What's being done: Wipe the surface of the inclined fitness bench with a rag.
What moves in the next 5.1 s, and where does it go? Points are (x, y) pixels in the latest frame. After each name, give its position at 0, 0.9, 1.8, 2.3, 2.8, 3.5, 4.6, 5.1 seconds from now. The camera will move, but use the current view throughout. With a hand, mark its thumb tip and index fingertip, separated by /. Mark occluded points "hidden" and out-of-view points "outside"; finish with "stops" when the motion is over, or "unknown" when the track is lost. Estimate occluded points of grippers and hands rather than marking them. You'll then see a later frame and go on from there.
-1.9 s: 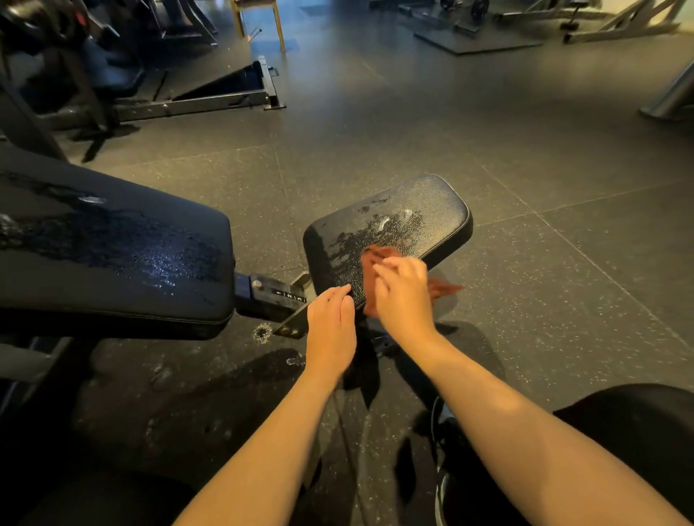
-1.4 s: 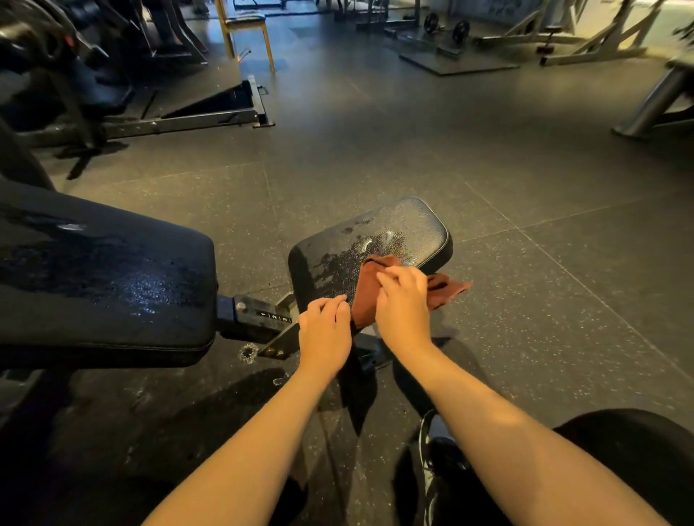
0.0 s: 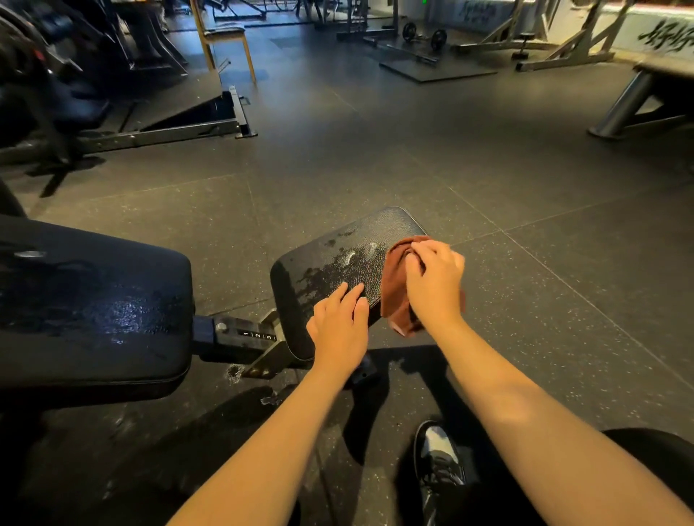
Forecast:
reddish-brown rag: (400, 282) (389, 296) (343, 317) (318, 288) (303, 271) (349, 260) (349, 269) (372, 281)
left hand: (358, 296)/(358, 283) (357, 295)/(362, 279) (342, 308)/(332, 282) (316, 300)/(320, 281) (297, 280)/(299, 270) (346, 268)/(352, 256) (347, 276)/(352, 263) (358, 256)/(369, 249)
right hand: (418, 255)/(414, 248) (406, 264)/(398, 258) (343, 285)/(332, 271) (335, 273)/(325, 270) (356, 268)/(355, 262) (373, 262)/(368, 252) (362, 266)/(357, 253) (366, 284)/(363, 244)

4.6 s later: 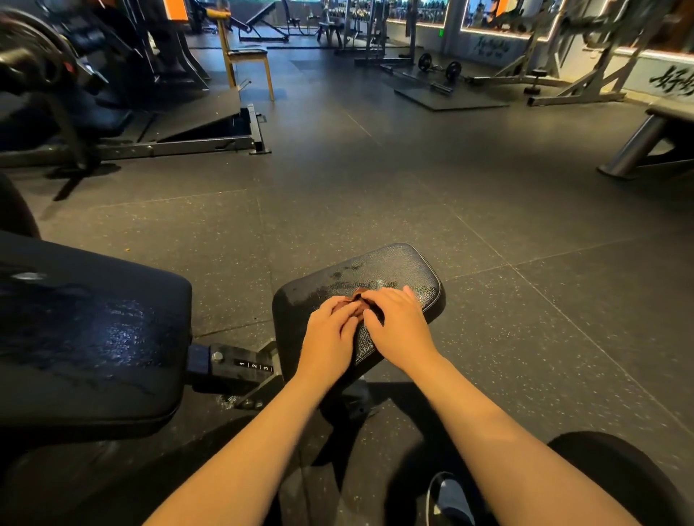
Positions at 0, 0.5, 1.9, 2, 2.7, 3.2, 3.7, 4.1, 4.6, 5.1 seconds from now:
reddish-brown rag: (354, 307) (377, 325) (362, 310) (363, 312) (391, 287) (408, 277) (427, 273) (425, 283) (422, 272) (421, 269)
left hand: (351, 314)/(357, 301) (364, 299)/(377, 291) (311, 309)/(321, 296) (313, 311)/(323, 298) (327, 316)/(330, 301) (348, 303)/(358, 291) (383, 297)/(389, 283) (392, 279)/(396, 267) (396, 270)/(400, 260) (393, 273)/(399, 262)
right hand: (367, 306)/(363, 291) (371, 327)/(370, 284) (331, 314)/(326, 307) (340, 318)/(327, 311) (384, 284)/(378, 268) (406, 282)/(402, 272) (431, 268)/(427, 254) (431, 254)/(426, 245) (410, 246)/(406, 237) (414, 254)/(411, 243)

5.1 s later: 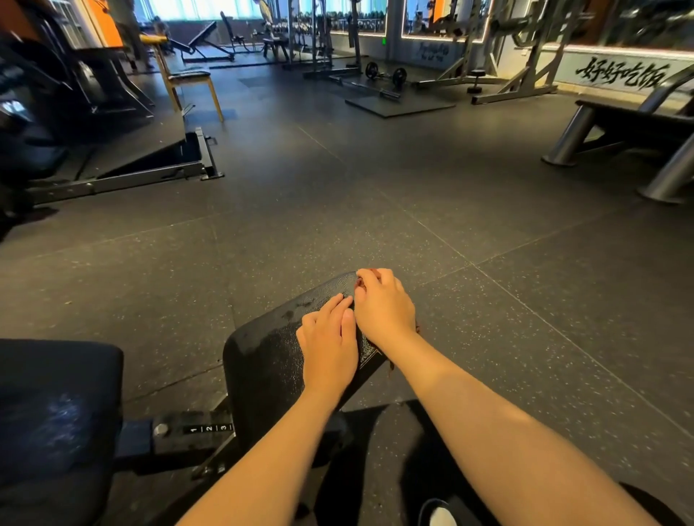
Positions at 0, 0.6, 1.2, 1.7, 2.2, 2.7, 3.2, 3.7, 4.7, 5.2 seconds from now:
reddish-brown rag: (374, 298) (375, 319) (351, 320) (350, 327) (340, 332) (329, 347) (315, 353) (308, 356) (247, 360) (248, 350)
left hand: (343, 310)/(350, 294) (325, 323)/(338, 308) (301, 329)/(304, 312) (295, 327)/(301, 312) (283, 331)/(291, 319) (262, 341)/(275, 330) (248, 369)/(245, 353) (250, 371)/(246, 351) (235, 350)/(227, 335) (238, 341)/(235, 327)
right hand: (364, 285)/(361, 272) (350, 322)/(344, 305) (316, 321)/(310, 313) (321, 308)/(314, 295) (311, 316)/(306, 305) (299, 330)/(293, 312) (288, 335)/(283, 321) (282, 329)/(280, 316) (264, 335)/(262, 329) (269, 331)/(267, 324)

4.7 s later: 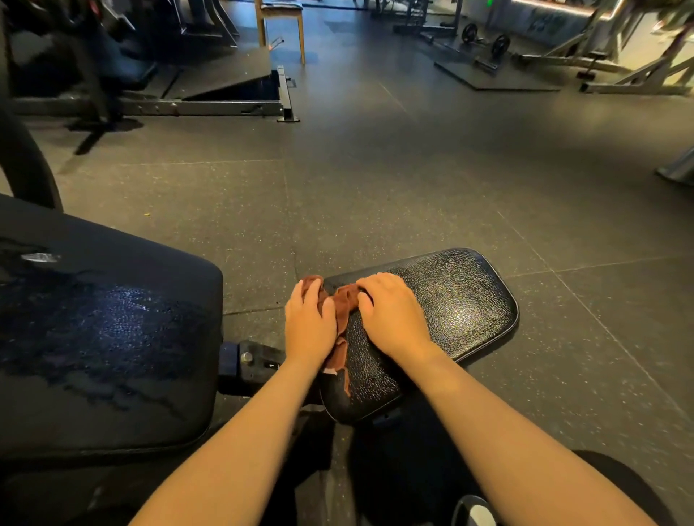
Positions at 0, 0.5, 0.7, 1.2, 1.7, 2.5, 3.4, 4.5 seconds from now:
reddish-brown rag: (336, 312) (339, 303) (347, 303) (351, 303) (365, 304) (393, 293) (433, 275) (482, 281)
left hand: (325, 299)/(316, 282) (329, 290)/(324, 275) (357, 295)/(358, 278) (366, 290)/(367, 276) (377, 284)/(371, 267) (343, 294)/(351, 284) (403, 287)/(408, 271) (465, 279)/(470, 267)
right hand: (364, 292)/(359, 285) (369, 289)/(364, 281) (369, 287)/(365, 280) (372, 284)/(369, 278) (399, 285)/(396, 278) (397, 271)/(401, 266) (443, 273)/(442, 260) (489, 281)/(484, 266)

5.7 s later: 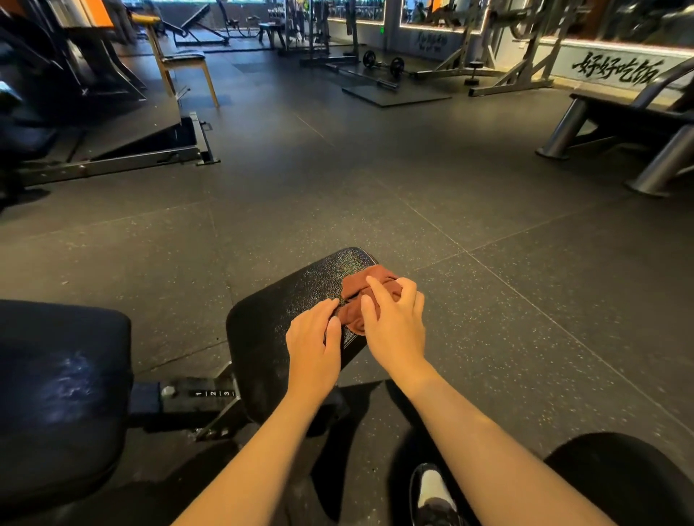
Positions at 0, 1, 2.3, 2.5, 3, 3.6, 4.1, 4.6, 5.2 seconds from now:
reddish-brown rag: (365, 295) (319, 361) (228, 331) (233, 324) (226, 363) (169, 423) (135, 340) (110, 332) (112, 341)
left hand: (331, 314)/(338, 301) (251, 399)/(253, 381) (217, 327)/(221, 311) (225, 321)/(230, 310) (232, 363)/(232, 349) (131, 401)/(142, 376) (89, 360)/(76, 342) (90, 365)/(73, 351) (88, 369)/(73, 355)
right hand: (369, 296)/(372, 277) (318, 363)/(334, 329) (244, 330)/(242, 323) (241, 330)/(241, 332) (238, 357)/(232, 350) (152, 392)/(136, 373) (149, 311)/(135, 296) (115, 345)/(98, 339) (115, 328)/(95, 320)

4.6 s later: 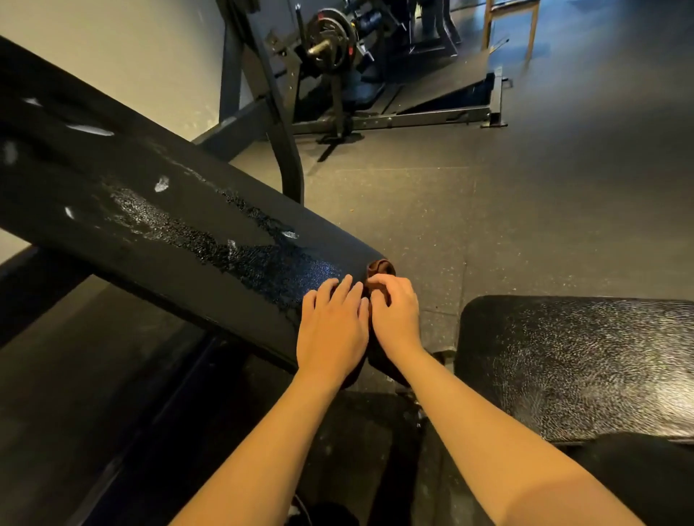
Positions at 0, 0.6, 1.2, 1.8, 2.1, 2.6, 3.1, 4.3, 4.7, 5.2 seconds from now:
reddish-brown rag: (380, 277) (378, 284) (379, 284) (379, 283) (377, 300) (374, 293) (352, 369) (326, 345) (342, 356) (321, 376)
left hand: (363, 300)/(355, 281) (361, 303)/(354, 284) (362, 303)/(355, 285) (362, 302)/(355, 286) (361, 303)/(355, 288) (360, 304)/(358, 295) (327, 345)/(330, 325) (291, 356)/(303, 323) (292, 355)/(295, 324) (282, 371)/(289, 346)
right hand: (379, 289)/(370, 278) (384, 276)/(374, 262) (386, 271)/(380, 260) (387, 274)/(382, 260) (386, 296)/(377, 283) (376, 293)/(372, 278) (361, 345)/(352, 330) (327, 348)/(326, 319) (348, 344)/(347, 322) (318, 345)/(318, 327)

